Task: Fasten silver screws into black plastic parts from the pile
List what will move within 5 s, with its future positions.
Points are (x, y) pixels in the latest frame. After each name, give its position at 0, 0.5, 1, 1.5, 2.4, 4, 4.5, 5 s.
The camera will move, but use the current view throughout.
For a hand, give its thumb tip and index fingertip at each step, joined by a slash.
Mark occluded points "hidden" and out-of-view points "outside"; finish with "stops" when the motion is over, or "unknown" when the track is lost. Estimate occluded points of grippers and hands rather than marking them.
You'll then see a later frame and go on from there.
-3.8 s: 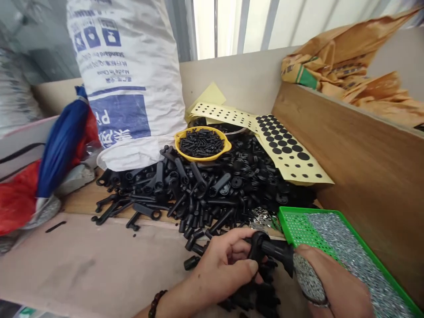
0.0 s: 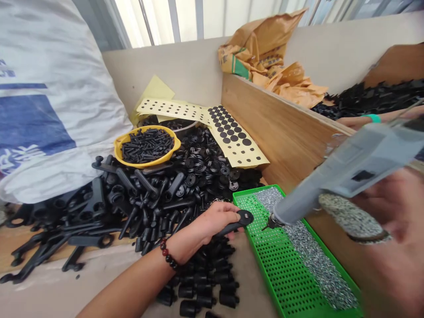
black plastic crank arm with knob: (235, 223) (237, 221) (235, 221) (235, 223) (236, 223) (240, 220) stops
grey electric screwdriver: (351, 170) (304, 162) (335, 184) (327, 203) (322, 212) (336, 204) (321, 207) (321, 214)
left hand: (243, 218)/(246, 218) (247, 219)/(251, 220) (246, 218)/(250, 222) (244, 221)/(246, 224) (243, 222)/(247, 226) (244, 222)/(244, 228) (245, 226)/(248, 229) (246, 228)/(244, 230)
right hand: (322, 197)/(351, 153) (274, 188)/(268, 178) (284, 197)/(277, 185) (276, 206)/(271, 196) (276, 208)/(268, 202) (307, 197)/(280, 189) (263, 211)/(264, 199) (274, 214)/(268, 202)

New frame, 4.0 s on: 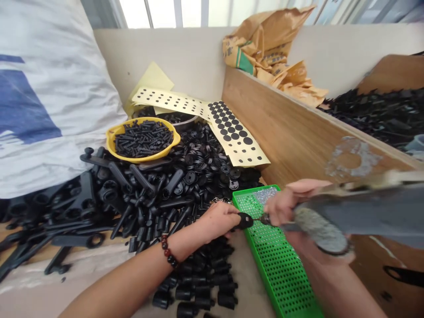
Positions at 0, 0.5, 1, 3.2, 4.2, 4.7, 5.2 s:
black plastic crank arm with knob: (241, 221) (243, 216) (242, 217) outside outside stops
grey electric screwdriver: (361, 210) (331, 211) (331, 219) hidden hidden hidden (307, 226)
black plastic arm: hidden hidden hidden hidden (37, 270) (157, 182) hidden
left hand: (245, 222)/(245, 228) (246, 227)/(248, 229) (246, 228)/(244, 230) outside/(33, 308) (12, 291)/(27, 257) (145, 189)/(156, 173) (170, 188)/(178, 178)
right hand: (327, 201)/(295, 191) (269, 213)/(269, 200) (281, 216)/(273, 203) unknown

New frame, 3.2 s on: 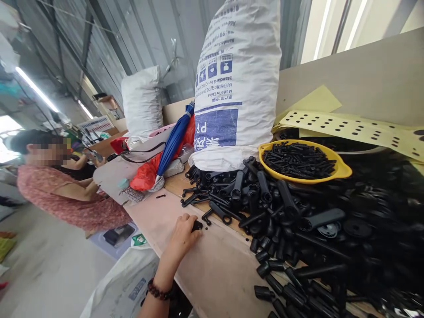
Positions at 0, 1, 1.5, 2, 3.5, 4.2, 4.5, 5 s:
black plastic arm: hidden (207, 201) (310, 192) hidden (324, 208) stops
left hand: (198, 228)/(200, 218) (202, 204)/(207, 192) (297, 193)/(315, 183) (326, 206)/(341, 201) (395, 283)/(374, 280) (386, 294)/outside (375, 231)/(377, 223) (369, 212)/(392, 208)

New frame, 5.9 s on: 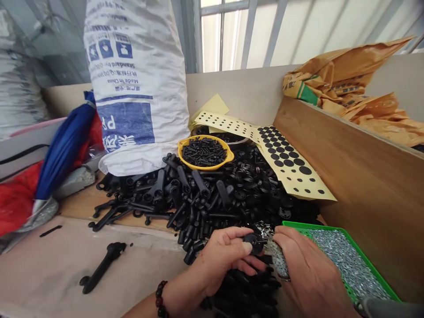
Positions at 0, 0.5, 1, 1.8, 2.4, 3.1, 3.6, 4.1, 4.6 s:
round black plastic disc: (253, 245) (252, 249) (253, 247) (262, 267) (268, 288) outside outside outside outside
small silver metal pin: (263, 242) (262, 246) (261, 254) (259, 267) (266, 286) outside outside outside outside
left hand: (260, 248)/(257, 236) (256, 251)/(255, 240) (259, 257)/(255, 244) (266, 271)/(264, 252) (272, 293)/(265, 269) outside outside outside outside
right hand: (284, 255)/(269, 240) (285, 262)/(266, 246) (279, 265)/(256, 253) (288, 280)/(259, 264) (292, 298)/(269, 275) outside outside unknown

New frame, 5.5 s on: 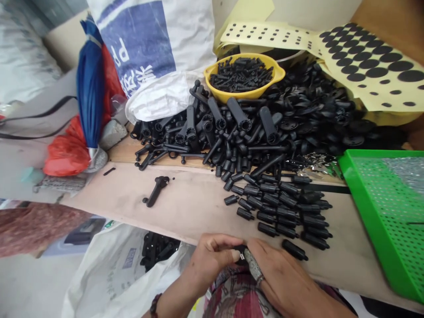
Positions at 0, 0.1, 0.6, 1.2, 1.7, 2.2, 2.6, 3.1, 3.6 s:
round black plastic disc: (241, 254) (241, 255) (276, 245) (362, 239) (377, 239) (376, 236) (371, 229) (376, 199) (364, 186)
small silver metal pin: (242, 256) (242, 257) hidden hidden (354, 229) (353, 222) (361, 224) hidden hidden
black plastic cylinder sleeve: hidden hidden hidden hidden (330, 230) (342, 226) (346, 224) (342, 193) (337, 183)
left hand: (247, 255)/(244, 247) (248, 255)/(244, 246) (284, 247)/(283, 240) (306, 264)/(299, 258) (336, 237)/(329, 227) (355, 227)/(344, 221) (368, 213)/(354, 220) (377, 202)/(377, 182) (357, 183)/(356, 179)
right hand: (271, 276)/(249, 266) (269, 275)/(249, 266) (300, 265)/(283, 264) (388, 253)/(367, 256) (411, 255)/(377, 256) (408, 245)/(384, 258) (412, 239)/(357, 235) (374, 198)/(358, 225) (352, 180)/(329, 197)

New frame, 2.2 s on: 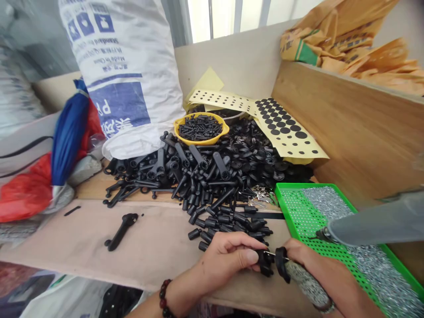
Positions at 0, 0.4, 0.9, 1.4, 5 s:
round black plastic disc: (282, 264) (275, 259) (278, 233) (272, 223) (268, 210)
black plastic cylinder sleeve: (261, 258) (264, 255) (261, 229) (258, 220) (260, 207)
left hand: (262, 258)/(267, 253) (268, 245)/(274, 252) (272, 237)/(273, 220) (262, 222)/(265, 217) (256, 223)/(254, 201)
right hand: (295, 270)/(289, 283) (290, 264)/(269, 265) (278, 232)/(279, 256) (266, 218)/(261, 232) (265, 213)/(262, 208)

